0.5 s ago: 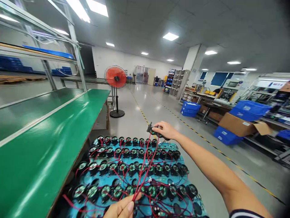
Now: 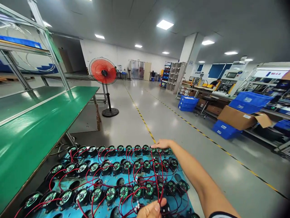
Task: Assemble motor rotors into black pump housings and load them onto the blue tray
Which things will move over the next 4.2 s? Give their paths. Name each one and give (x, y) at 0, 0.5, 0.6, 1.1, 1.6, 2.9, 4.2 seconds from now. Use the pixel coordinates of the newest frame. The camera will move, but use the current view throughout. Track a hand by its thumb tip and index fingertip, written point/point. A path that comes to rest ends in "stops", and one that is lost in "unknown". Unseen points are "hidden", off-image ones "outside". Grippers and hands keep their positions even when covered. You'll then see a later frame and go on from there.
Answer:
bunch of black pump housings with red wires: (159, 151) (161, 148) (162, 148) (161, 148) (162, 149) (162, 149) (170, 149)
right hand: (151, 148)/(156, 151) (155, 143)/(157, 144) (156, 143)/(158, 144) (154, 143)/(159, 146) (158, 140)/(162, 145) (160, 149)/(159, 146) (168, 146)/(169, 150)

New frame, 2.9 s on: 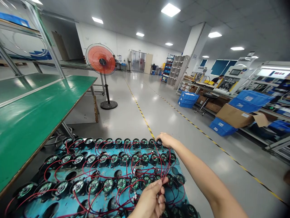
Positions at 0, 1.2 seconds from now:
bunch of black pump housings with red wires: (160, 144) (169, 144)
left hand: (161, 179)/(167, 178) (152, 150)/(153, 151)
right hand: (159, 143)/(158, 140) (166, 141)/(168, 145)

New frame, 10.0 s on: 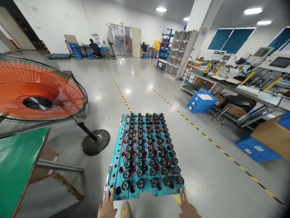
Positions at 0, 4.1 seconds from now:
blue tray of pump housings: (145, 151) (129, 60)
left hand: (112, 212)/(113, 190) (122, 61)/(122, 61)

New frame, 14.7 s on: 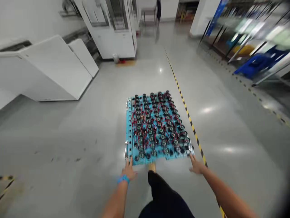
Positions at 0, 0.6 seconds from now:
blue tray of pump housings: (156, 125) (129, 86)
left hand: (136, 172)/(134, 163) (116, 109)/(115, 106)
right hand: (186, 164)/(186, 150) (148, 105)/(149, 102)

